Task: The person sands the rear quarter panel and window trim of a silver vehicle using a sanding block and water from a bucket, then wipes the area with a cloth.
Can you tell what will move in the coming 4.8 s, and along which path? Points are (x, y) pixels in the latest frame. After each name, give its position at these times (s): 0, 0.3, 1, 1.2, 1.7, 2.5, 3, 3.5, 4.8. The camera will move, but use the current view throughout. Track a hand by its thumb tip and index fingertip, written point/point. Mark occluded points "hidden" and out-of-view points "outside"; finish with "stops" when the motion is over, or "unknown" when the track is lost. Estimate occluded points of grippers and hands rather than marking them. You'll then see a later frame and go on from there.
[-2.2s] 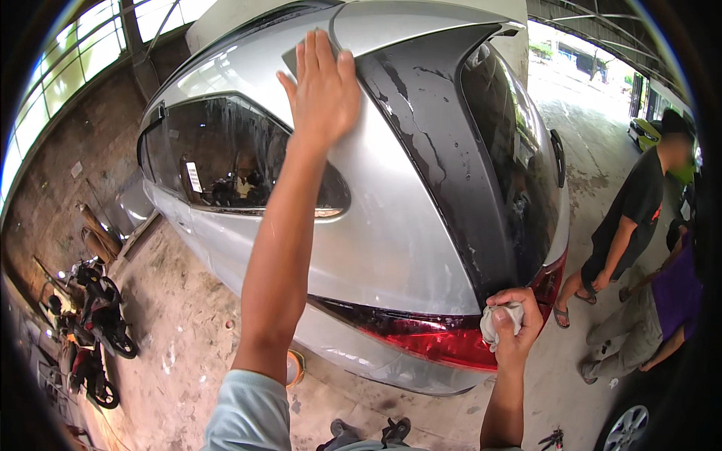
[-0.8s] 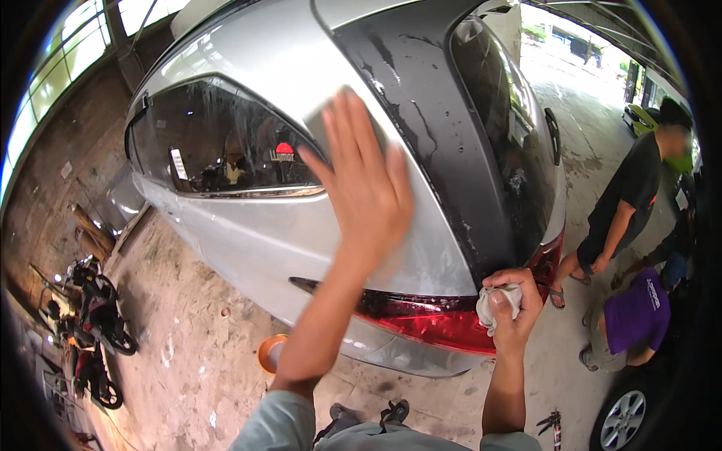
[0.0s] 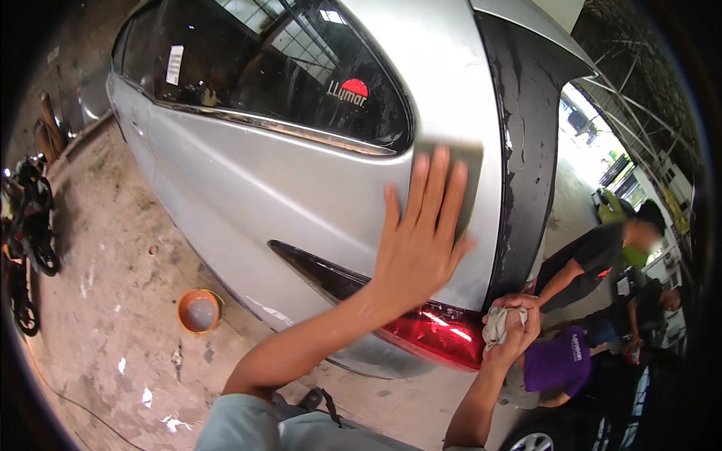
gray sandpaper sanding block: (447, 186) (468, 176) (456, 127) (449, 104) (424, 159) (387, 233) (453, 219) (405, 205) (462, 230)
left hand: (470, 234)/(454, 167) (480, 251)/(470, 175) (500, 197)/(461, 118) (496, 151)/(449, 79) outside (394, 287)/(412, 237) (409, 249)/(453, 232) (368, 228)/(427, 228) (406, 268)/(456, 229)
right hand: (514, 313)/(512, 305) (524, 318)/(520, 310) (521, 324)/(516, 313) (523, 323)/(518, 314) (512, 318)/(508, 307) (496, 308)/(497, 304) (536, 307)/(522, 297) (527, 301)/(515, 293) (515, 305)/(508, 304)

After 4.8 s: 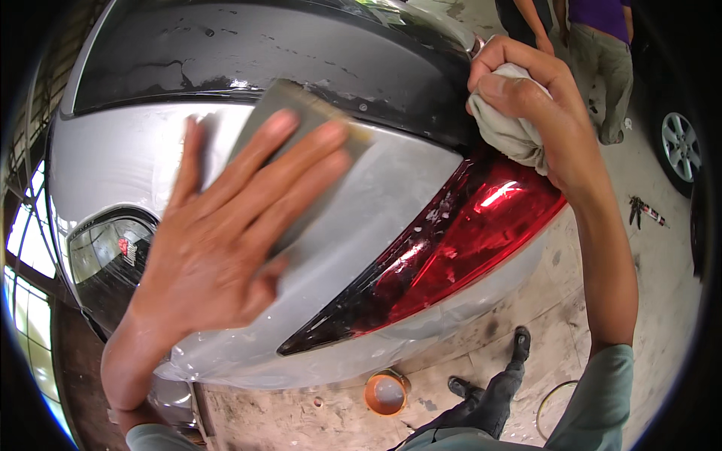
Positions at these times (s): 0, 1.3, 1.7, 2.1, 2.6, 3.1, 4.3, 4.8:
gray sandpaper sanding block: (297, 152) (309, 155) (346, 161) (344, 169) (310, 189) (371, 178) (393, 161) (370, 189)
crumpled white cloth: (510, 116) (489, 115) (495, 120) (494, 119) (484, 115) (502, 116) (494, 123) (478, 118)
left hand: (309, 274)/(306, 156) (308, 243)/(347, 144) (309, 260)/(384, 160) (303, 260)/(368, 168) (319, 266)/(341, 179) (355, 256)/(390, 174) (373, 245)/(410, 159) (348, 270)/(400, 187)
right hand: (485, 86)/(482, 97) (469, 94)/(467, 97) (481, 89)/(470, 91) (453, 96)/(464, 99) (463, 82)/(474, 99) (469, 85)/(473, 100) (464, 92)/(460, 102) (441, 83)/(448, 95)

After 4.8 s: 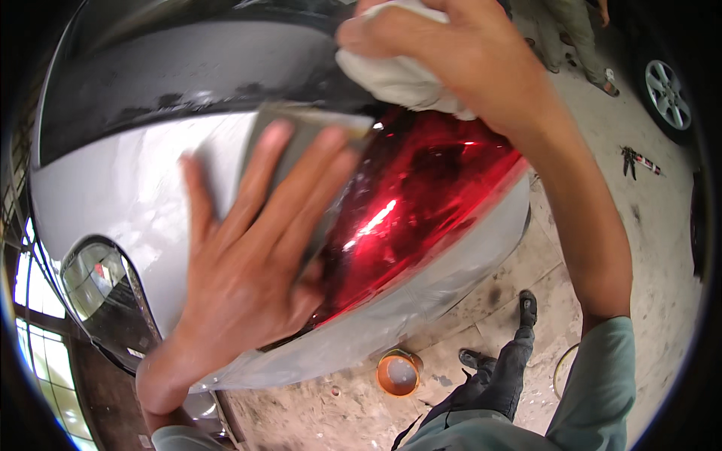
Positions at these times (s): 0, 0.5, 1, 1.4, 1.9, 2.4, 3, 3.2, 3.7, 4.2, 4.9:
gray sandpaper sanding block: (302, 169) (238, 331) (224, 312) (287, 257) (279, 283) (256, 335) (255, 369) (258, 363) (283, 344) (256, 333) (253, 236)
crumpled white cloth: (399, 62) (417, 71) (418, 67) (464, 47) (469, 39) (481, 27) (477, 22) (504, 4) (520, 2) (512, 6) (493, 18)
left hand: (295, 259)/(335, 160) (258, 354)/(261, 316) (256, 329)/(251, 277) (295, 311)/(307, 253) (285, 337)/(291, 288) (276, 355)/(279, 320) (276, 376)/(266, 355) (283, 371)/(266, 349) (300, 365)/(286, 337) (283, 357)/(264, 321) (302, 306)/(268, 251)
right hand: (338, 30)/(361, 45) (359, 31)/(379, 50) (368, 19)/(383, 39) outside/(423, 12) outside/(427, 6) outside outside outside outside outside outside

